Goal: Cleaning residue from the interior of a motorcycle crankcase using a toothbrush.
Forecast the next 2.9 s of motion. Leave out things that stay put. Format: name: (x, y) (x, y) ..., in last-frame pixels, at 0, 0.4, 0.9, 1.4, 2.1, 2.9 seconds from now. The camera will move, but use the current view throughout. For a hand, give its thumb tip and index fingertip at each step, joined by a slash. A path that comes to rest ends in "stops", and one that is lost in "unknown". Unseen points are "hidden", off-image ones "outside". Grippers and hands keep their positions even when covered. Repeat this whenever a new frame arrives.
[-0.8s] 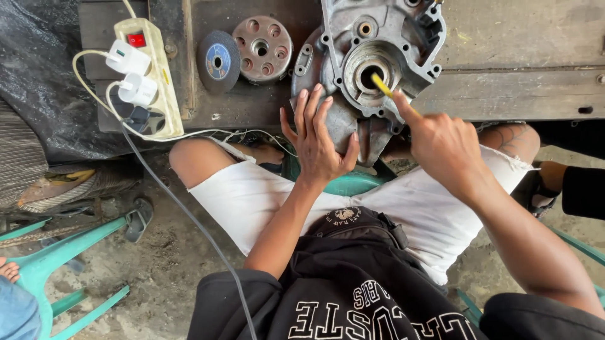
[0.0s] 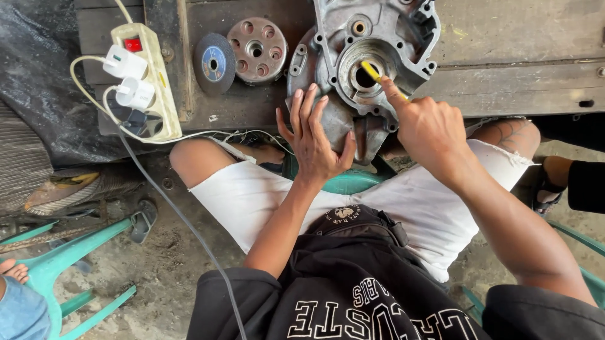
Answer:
yellow toothbrush: (380, 80) (382, 84) (379, 86) (380, 89) (389, 88) (387, 95)
right hand: (412, 117)/(385, 84) (412, 124)/(387, 89) (400, 127)/(383, 90) (414, 128)/(387, 96) (423, 128)/(395, 93) (425, 134)/(396, 103)

